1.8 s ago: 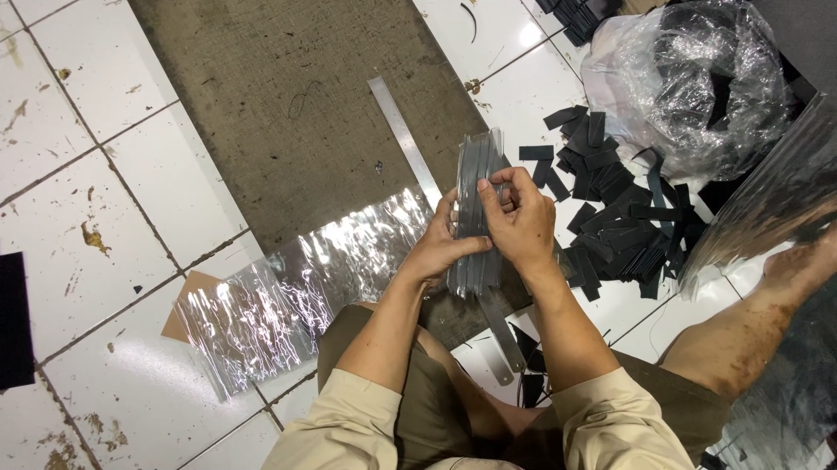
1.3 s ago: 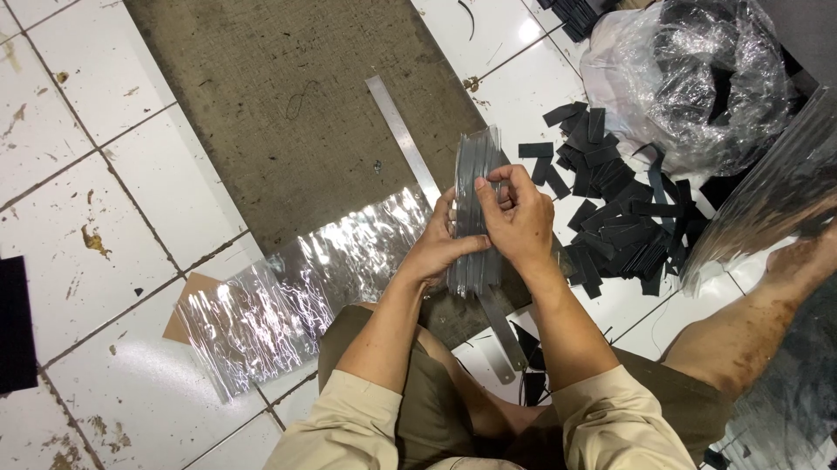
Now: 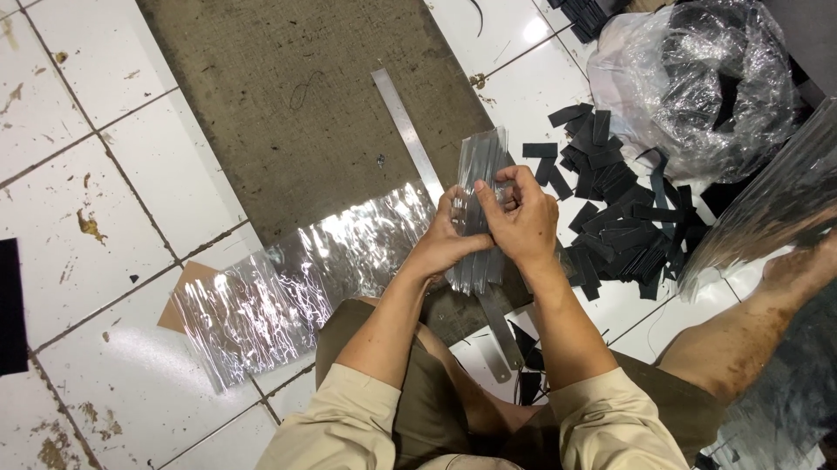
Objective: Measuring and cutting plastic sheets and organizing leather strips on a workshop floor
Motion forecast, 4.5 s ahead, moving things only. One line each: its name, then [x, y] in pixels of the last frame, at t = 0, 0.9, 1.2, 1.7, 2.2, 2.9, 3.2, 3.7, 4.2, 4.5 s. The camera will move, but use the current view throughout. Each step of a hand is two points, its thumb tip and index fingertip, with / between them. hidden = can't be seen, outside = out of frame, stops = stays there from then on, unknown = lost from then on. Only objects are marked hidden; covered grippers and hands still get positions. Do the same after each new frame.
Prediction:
stack of clear plastic pieces: [480, 209] [476, 208] [477, 208] [476, 208] [472, 205] [453, 182] [452, 164] [499, 76] [527, 117] [527, 117]
long clear plastic sheet: [309, 279] [309, 279] [309, 279] [309, 279] [309, 279] [309, 279] [309, 279] [309, 279] [309, 279] [335, 303]
long steel ruler: [438, 198] [438, 198] [438, 198] [438, 198] [438, 198] [438, 198] [438, 198] [438, 198] [438, 198] [454, 224]
left hand: [492, 242]/[459, 192] [495, 238]/[455, 190] [488, 238]/[448, 190] [494, 242]/[453, 189] [500, 230]/[465, 185] [468, 190]/[474, 182] [465, 169]/[434, 178] [478, 184]/[438, 166] [407, 171]/[368, 145] [388, 295]/[364, 234]
right hand: [478, 185]/[497, 182] [473, 197]/[491, 179] [474, 197]/[492, 179] [476, 199]/[492, 180] [481, 193]/[499, 162] [445, 249]/[472, 175] [448, 227]/[471, 166] [484, 119]/[501, 81] [466, 257]/[475, 231] [489, 319]/[495, 293]

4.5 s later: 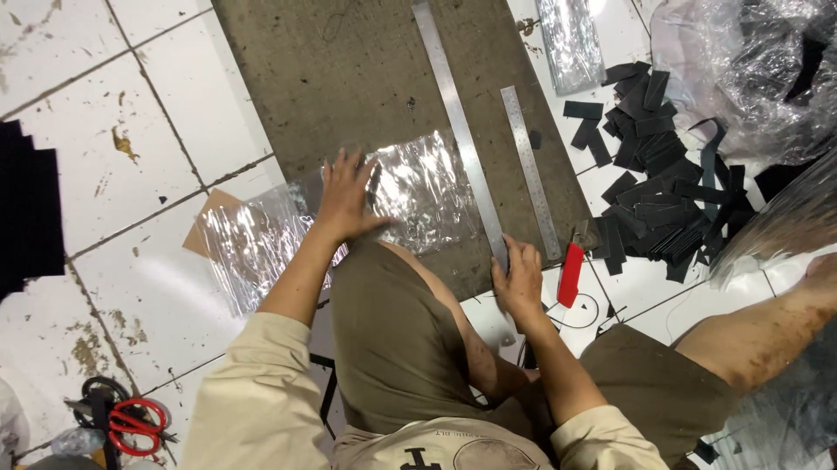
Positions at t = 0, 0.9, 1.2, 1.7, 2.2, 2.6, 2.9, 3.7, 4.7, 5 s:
long clear plastic sheet: [340, 219] [357, 212] [366, 209] [355, 213] stops
long steel ruler: [467, 150] [438, 174] [438, 174] [439, 174] [438, 179] [435, 183] [432, 191] [432, 198] stops
short steel ruler: [531, 172] [531, 172] [531, 172] [531, 172] [531, 172] [522, 172] [565, 210] [559, 231] stops
left hand: [395, 221]/[377, 156] [418, 247]/[422, 172] [426, 251]/[434, 170] [451, 241]/[454, 174] [452, 237]/[435, 149] [449, 241]/[439, 156] [444, 248]/[435, 161] stops
right hand: [493, 261]/[504, 236] [487, 213]/[501, 206] [499, 208]/[511, 205] [554, 270]/[588, 251] [582, 256]/[597, 245] [525, 197]/[533, 192] [559, 200]/[571, 207] [533, 228]/[553, 227] stops

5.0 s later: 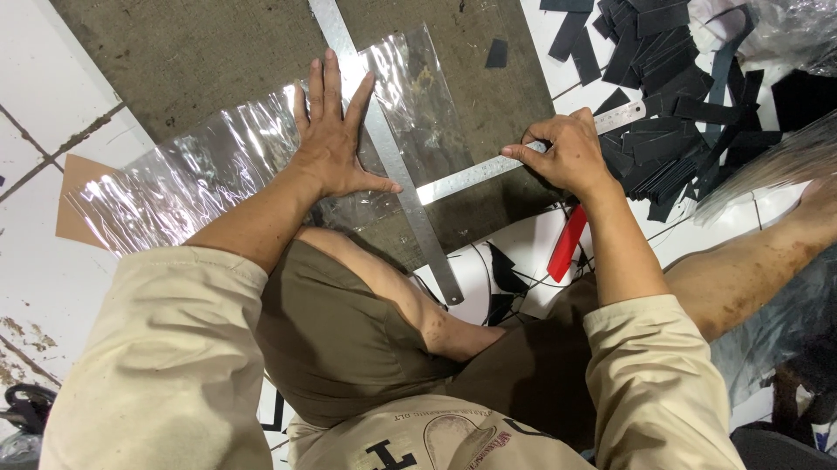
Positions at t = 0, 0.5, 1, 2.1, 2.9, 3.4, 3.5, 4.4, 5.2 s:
long steel ruler: [378, 127] [377, 116] [371, 108] [371, 106] [378, 102] stops
short steel ruler: [534, 153] [525, 51] [496, 29] [497, 26] [484, 49] stops
red utility knife: [568, 240] [568, 240] [568, 240] hidden [576, 211] [513, 219] [471, 193] [360, 74] [437, 223]
left hand: [396, 194]/[371, 73] [399, 193]/[360, 69] [395, 191]/[355, 66] [395, 190]/[356, 63] [404, 185]/[359, 76] [405, 188]/[360, 79] [404, 188]/[359, 78] [383, 155]/[358, 66] [401, 175]/[356, 65]
right hand: [501, 156]/[527, 155] [498, 45]/[523, 46] [462, 29]/[497, 28] [464, 26]/[497, 26] [552, 204]/[590, 194] [514, 201]/[531, 168] [477, 185]/[485, 141] [399, 106]/[384, 65] [453, 260]/[451, 214]

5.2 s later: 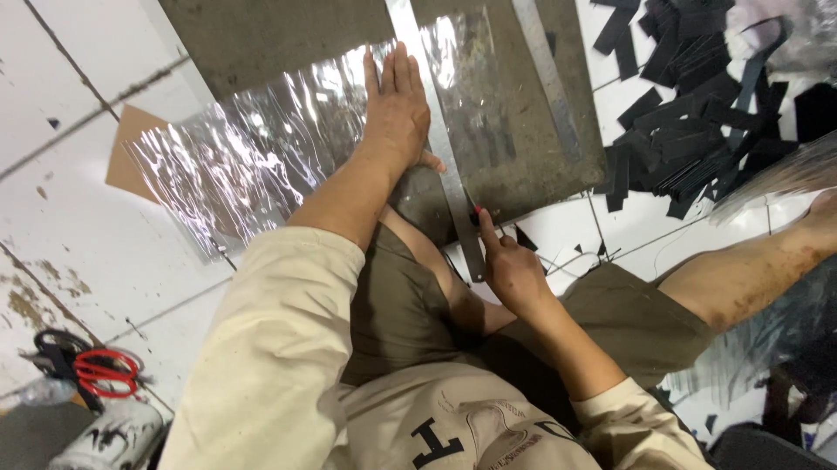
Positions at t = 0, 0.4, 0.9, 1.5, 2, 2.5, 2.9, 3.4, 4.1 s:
red utility knife: [480, 219] [449, 81] [430, 65] [469, 204] [465, 109] [424, 58] [459, 180] [478, 136] [441, 111]
right hand: [485, 257]/[488, 212] [455, 107]/[447, 66] [453, 101]/[441, 49] [482, 238]/[478, 193] [478, 142]/[472, 93] [446, 87]/[434, 47] [466, 217]/[469, 167] [486, 168]/[487, 123] [456, 145]/[452, 98]

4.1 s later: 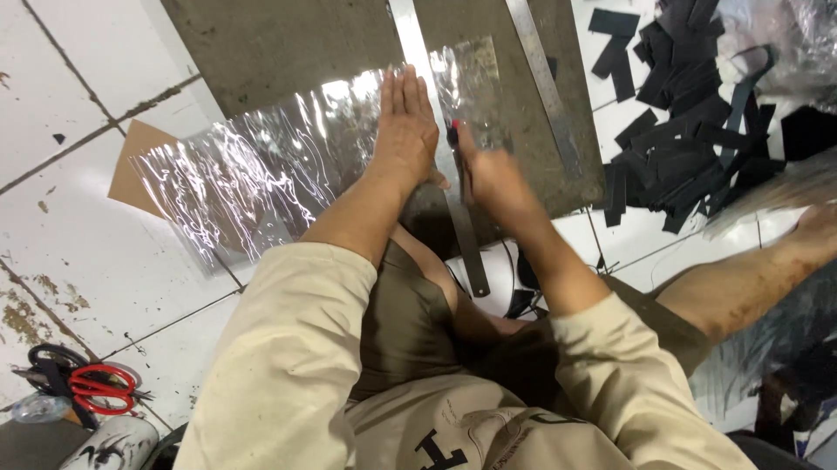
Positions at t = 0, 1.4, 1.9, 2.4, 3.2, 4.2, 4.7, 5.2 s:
small clear plastic piece: hidden hidden hidden hidden [480, 115] outside outside hidden
long steel ruler: [434, 117] [434, 117] [434, 117] [434, 117] [434, 117] [434, 117] [434, 117] [449, 82]
red utility knife: [455, 137] [477, 202] [457, 86] [470, 174] [571, 246] stops
left hand: [444, 186]/[420, 80] [446, 185]/[419, 75] [442, 185]/[420, 77] [445, 186]/[422, 72] [451, 185]/[425, 74] [454, 178]/[434, 63] [452, 177]/[433, 64] [459, 160]/[429, 69]
right hand: [467, 167]/[464, 122] [484, 240]/[478, 189] [462, 113]/[456, 69] [487, 208]/[467, 160] [523, 208]/[530, 192] outside outside [461, 233]/[483, 196]

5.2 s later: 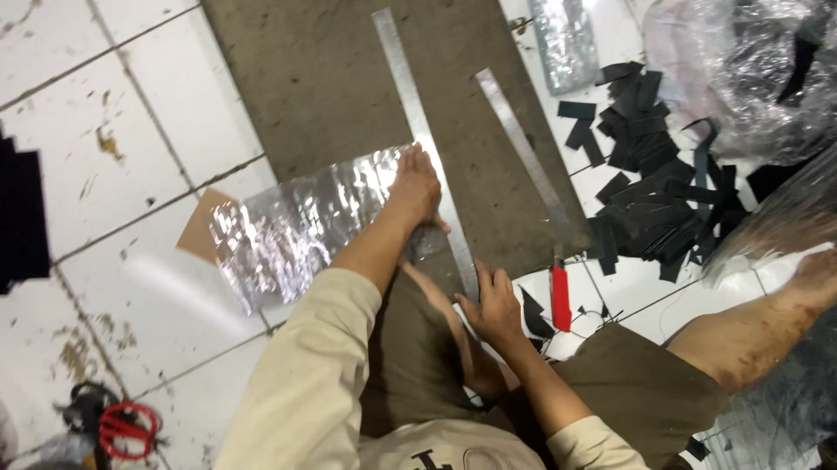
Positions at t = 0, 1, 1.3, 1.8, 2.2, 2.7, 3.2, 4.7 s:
long clear plastic sheet: [324, 228] [329, 240] [379, 213] [389, 211] [386, 207] [391, 205] [394, 210] [391, 202]
long steel ruler: [434, 170] [391, 311] [391, 311] [467, 228] [482, 196] [472, 206] [450, 220] [495, 189]
left hand: [453, 232]/[424, 162] [257, 273]/[217, 274] [291, 252]/[259, 246] [394, 217]/[392, 180] [444, 225]/[439, 180] [391, 203]/[369, 164] [288, 287]/[285, 257] [421, 185]/[410, 139]
right hand: [458, 297]/[476, 263] [455, 224]/[453, 223] [506, 196]/[508, 197] [453, 225]/[459, 199] [451, 228]/[457, 199] [441, 225]/[439, 197] [442, 228]/[437, 199] [438, 233]/[435, 202]

